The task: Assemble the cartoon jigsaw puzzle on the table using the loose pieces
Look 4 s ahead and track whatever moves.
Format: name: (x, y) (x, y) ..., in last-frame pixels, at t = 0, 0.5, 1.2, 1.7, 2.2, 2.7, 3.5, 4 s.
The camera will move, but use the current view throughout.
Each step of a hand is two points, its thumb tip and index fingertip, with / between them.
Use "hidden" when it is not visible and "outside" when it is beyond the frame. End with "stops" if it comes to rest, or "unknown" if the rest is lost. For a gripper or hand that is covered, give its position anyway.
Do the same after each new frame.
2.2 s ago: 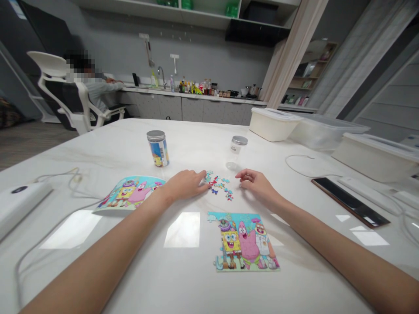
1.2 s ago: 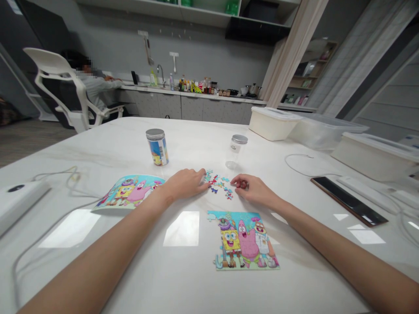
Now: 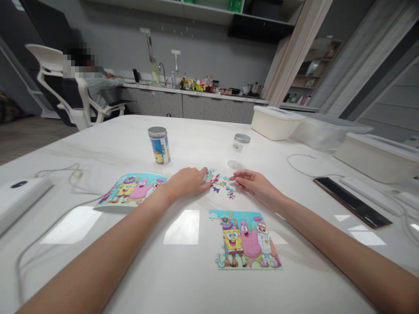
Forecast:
left hand: (211, 183)/(204, 174) (212, 183)/(204, 174) (211, 182)/(204, 174) (211, 183)/(204, 174) (211, 183)/(208, 178) (211, 182)/(212, 179) stops

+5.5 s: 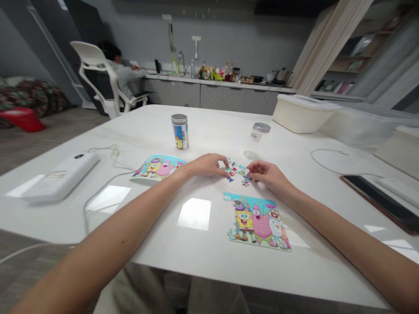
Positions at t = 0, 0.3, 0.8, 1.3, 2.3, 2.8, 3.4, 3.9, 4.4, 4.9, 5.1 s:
left hand: (229, 176)/(227, 169) (228, 175)/(225, 172) (233, 184)/(233, 180) (233, 183)/(232, 178) (230, 185)/(231, 180) (223, 183)/(231, 180) (223, 184)/(228, 182) (224, 183)/(229, 181) (225, 184)/(229, 181) (225, 184)/(226, 180) (225, 183)/(225, 180)
right hand: (246, 176)/(247, 170) (247, 176)/(246, 171) (251, 175)/(244, 175) (250, 176)/(244, 177) (243, 184)/(241, 182) (241, 183)/(238, 181) (244, 183)/(239, 181) (246, 185)/(239, 183) (246, 185)/(238, 180) (246, 185)/(243, 183) (243, 178)/(240, 178)

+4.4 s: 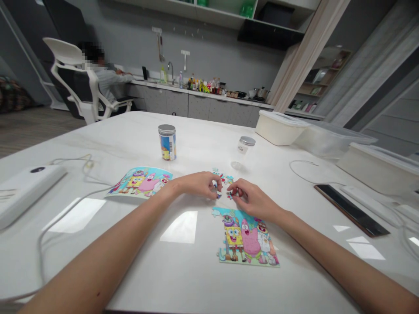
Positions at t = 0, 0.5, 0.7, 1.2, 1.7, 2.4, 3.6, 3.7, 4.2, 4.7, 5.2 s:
dark multicolored puzzle piece: (230, 194) (232, 196) (231, 192) (231, 190) (227, 192) (230, 192) (206, 191) (207, 191) (209, 191) stops
light blue puzzle piece with purple marking: hidden hidden hidden hidden hidden hidden (235, 190) (235, 190) (233, 188) (228, 196) (228, 196)
left hand: (215, 198)/(219, 194) (215, 198)/(216, 193) (215, 197)/(215, 194) (218, 194)/(221, 192) (217, 194)/(219, 194) (228, 193)/(228, 193) (205, 198)/(206, 191) (206, 197)/(207, 191) (210, 196)/(206, 191) (212, 191)/(206, 189) (213, 190)/(207, 189)
right hand: (235, 197)/(227, 193) (236, 198)/(233, 196) (233, 191)/(229, 191) (233, 187)/(231, 186) (232, 190)/(231, 190) (230, 192)/(231, 191) (239, 184)/(236, 182) (238, 186)/(234, 181) (237, 190)/(233, 187) (236, 191)/(233, 186) (238, 189)/(234, 178)

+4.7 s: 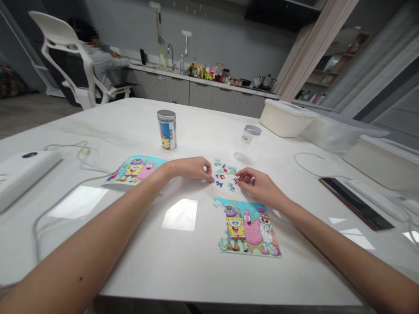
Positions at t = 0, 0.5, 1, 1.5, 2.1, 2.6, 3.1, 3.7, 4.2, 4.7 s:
left hand: (214, 182)/(207, 180) (215, 180)/(208, 179) (213, 174)/(216, 167) (211, 174)/(212, 165) (213, 173)/(209, 167) (215, 177)/(210, 170) (207, 186)/(208, 174) (206, 186)/(206, 188) (206, 185)/(208, 186) (207, 185)/(210, 182)
right hand: (239, 182)/(235, 177) (241, 180)/(236, 169) (234, 175)/(227, 173) (230, 174)/(230, 165) (233, 171)/(232, 168) (234, 168)/(231, 168) (233, 176)/(227, 178) (231, 182)/(227, 182) (230, 177)/(228, 176) (232, 172)/(230, 171)

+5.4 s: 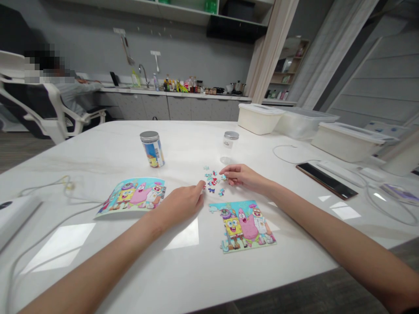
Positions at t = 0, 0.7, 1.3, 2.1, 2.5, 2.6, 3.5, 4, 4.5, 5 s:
teal and red puzzle piece: (223, 177) (228, 181) stops
right hand: (222, 176)/(220, 175) (223, 179)/(219, 177) (222, 176)/(222, 176) (222, 179)/(222, 176) (228, 184)/(224, 184) (228, 183)/(226, 184) (227, 181)/(224, 183) (228, 178)/(224, 181) (225, 194)/(221, 192) (225, 194)/(221, 196)

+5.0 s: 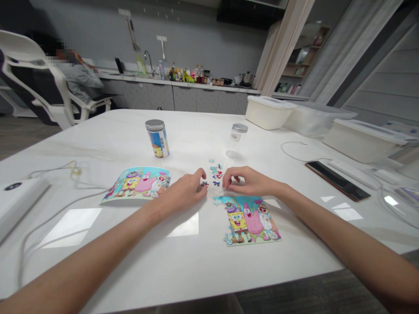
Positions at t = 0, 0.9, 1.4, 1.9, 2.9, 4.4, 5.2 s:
light blue puzzle piece with purple marking: (225, 188) (222, 188) (222, 196) (221, 205) stops
left hand: (207, 186)/(206, 183) (221, 194)/(218, 200) (221, 203)/(217, 208) (210, 210)/(218, 215) (212, 216)/(218, 222) (213, 217)/(218, 221) (207, 206)/(207, 205)
right hand: (230, 187)/(226, 189) (223, 181)/(222, 184) (225, 196)/(222, 194) (226, 203)/(223, 205) (231, 202)/(225, 211) (234, 203)/(237, 213) (231, 179)/(228, 186)

